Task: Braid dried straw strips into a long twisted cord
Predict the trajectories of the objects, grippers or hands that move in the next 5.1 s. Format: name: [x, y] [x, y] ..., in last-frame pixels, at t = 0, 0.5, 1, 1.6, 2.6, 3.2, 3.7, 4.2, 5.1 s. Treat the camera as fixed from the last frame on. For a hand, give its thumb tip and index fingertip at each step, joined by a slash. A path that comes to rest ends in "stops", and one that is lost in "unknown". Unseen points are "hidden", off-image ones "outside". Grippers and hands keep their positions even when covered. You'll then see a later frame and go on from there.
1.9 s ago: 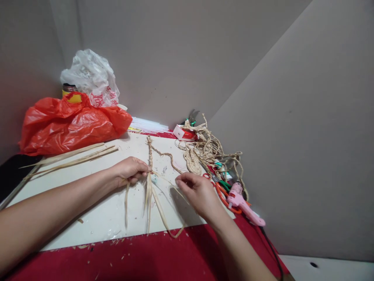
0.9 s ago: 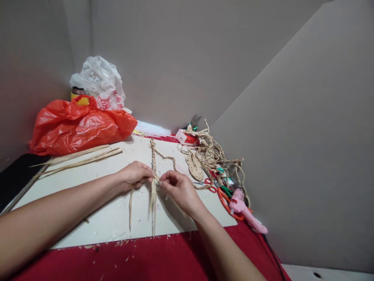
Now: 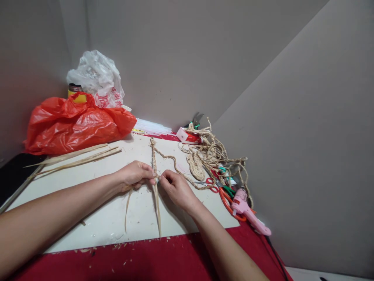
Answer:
left hand: [158, 175]/[155, 178] [156, 177]/[154, 178] [157, 178]/[154, 179] [156, 179]/[155, 178] [157, 177]/[154, 174] [154, 179]/[156, 181] [151, 183]/[154, 188] [156, 186]/[160, 186] [160, 183]/[158, 188]
right hand: [161, 177]/[165, 186] [162, 183]/[160, 187] [161, 180]/[165, 188] [153, 184]/[149, 192] [155, 175]/[158, 186] [155, 180]/[155, 184] [155, 183]/[157, 189] [156, 180]/[164, 188] [158, 181]/[162, 188]

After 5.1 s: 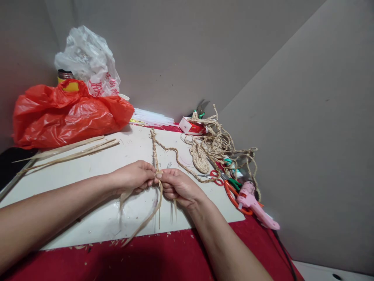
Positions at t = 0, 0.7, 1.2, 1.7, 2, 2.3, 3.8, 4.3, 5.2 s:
left hand: [159, 178]/[157, 183] [156, 176]/[154, 182] [159, 177]/[152, 182] [158, 177]/[153, 183] [160, 177]/[153, 183] [163, 176]/[156, 183] [160, 192]/[162, 189] [158, 173]/[158, 179] [159, 179]/[155, 186]
right hand: [156, 176]/[161, 183] [157, 177]/[161, 186] [161, 180]/[166, 190] [156, 183]/[157, 196] [155, 186]/[154, 194] [155, 204]/[164, 218] [153, 178]/[158, 189] [156, 178]/[155, 185] [158, 182]/[161, 192]

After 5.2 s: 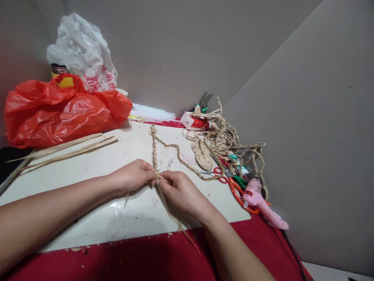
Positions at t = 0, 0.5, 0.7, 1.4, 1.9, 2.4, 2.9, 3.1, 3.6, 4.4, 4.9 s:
straw braid: [155, 159] [155, 158] [154, 160] [152, 159] [152, 158] [153, 159] [154, 163] [153, 162] [153, 164] [153, 151] [152, 151]
dried straw strip: [71, 152] [71, 152] [71, 152] [71, 152] [71, 152] [71, 152] [71, 152] [77, 155] [89, 167] [134, 214] [148, 213]
dried straw strip: hidden hidden hidden hidden hidden hidden hidden hidden [90, 161] [131, 212] [150, 210]
left hand: [158, 178]/[154, 185] [156, 179]/[149, 184] [158, 182]/[151, 185] [160, 181]/[153, 187] [155, 182]/[149, 187] [133, 173]/[132, 179] [88, 140]/[89, 140] [89, 147]/[86, 147] [109, 144]/[111, 141] [151, 179]/[147, 178] [151, 180]/[150, 180]
right hand: [158, 180]/[161, 191] [158, 188]/[157, 197] [157, 200]/[158, 209] [152, 174]/[158, 190] [153, 173]/[162, 182] [155, 173]/[164, 179] [156, 176]/[165, 179] [155, 176]/[164, 180] [155, 176]/[164, 180] [154, 172]/[160, 177] [153, 174]/[162, 179]

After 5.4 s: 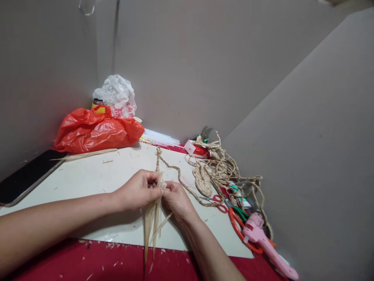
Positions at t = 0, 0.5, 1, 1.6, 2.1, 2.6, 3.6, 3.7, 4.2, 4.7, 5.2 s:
straw braid: [158, 167] [159, 176] [157, 172] [156, 174] [157, 172] [157, 172] [157, 171] [157, 172] [159, 172] [157, 176] [156, 174]
dried straw strip: [148, 226] [152, 225] [149, 221] [141, 214] [119, 209] [111, 211] [127, 222] [129, 221] [156, 211] [151, 223] [129, 220]
dried straw strip: [146, 222] [92, 132] [79, 156] stops
thin straw sliver: hidden hidden hidden hidden hidden hidden hidden hidden [151, 165] [115, 166] [81, 139]
left hand: [165, 191]/[163, 192] [115, 123]/[108, 125] [159, 178]/[155, 182] [153, 172]/[148, 170] [157, 184]/[150, 185] [154, 182]/[153, 183] [156, 187]/[152, 187] [155, 188]/[152, 189] [150, 137]/[146, 140] [105, 103]/[101, 95] [134, 146]/[135, 137]

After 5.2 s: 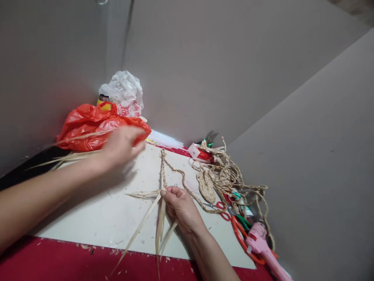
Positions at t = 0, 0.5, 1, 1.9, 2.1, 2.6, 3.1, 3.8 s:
dried straw strip: [138, 229] [138, 223] [120, 218] [127, 222] [122, 222] [115, 232] [136, 232] [164, 232]
thin straw sliver: [85, 136] [85, 148] stops
left hand: [143, 147]/[143, 137] [165, 196]/[165, 196] [162, 192]/[162, 202] [161, 191]/[161, 203] [161, 191]/[160, 202] [158, 194]/[161, 187] [159, 199]/[162, 188] [163, 192]/[164, 188]
right hand: [162, 190]/[168, 197] [161, 188]/[165, 194] [162, 188]/[164, 194] [159, 187]/[163, 200] [160, 187]/[160, 201] [159, 187]/[160, 203] [158, 192]/[162, 202] [161, 190]/[169, 200]

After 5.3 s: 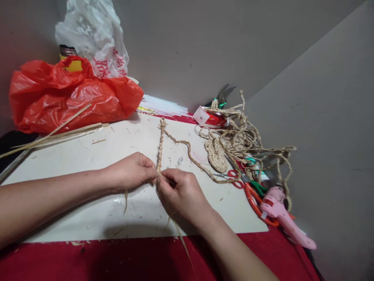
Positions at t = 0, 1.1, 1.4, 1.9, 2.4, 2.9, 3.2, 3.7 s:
dried straw strip: [180, 236] hidden hidden [184, 222] [189, 227] [173, 230] [174, 232] [182, 231]
left hand: [158, 177]/[153, 185] [157, 178]/[150, 187] [164, 179]/[161, 187] [168, 174]/[158, 185] [161, 177]/[158, 186] [149, 192]/[149, 194] [151, 207]/[143, 217] [158, 177]/[158, 188]
right hand: [161, 180]/[169, 191] [155, 186]/[158, 203] [149, 206]/[158, 220] [162, 169]/[158, 179] [158, 171]/[170, 189] [156, 173]/[170, 190] [157, 175]/[158, 184] [158, 176]/[157, 187]

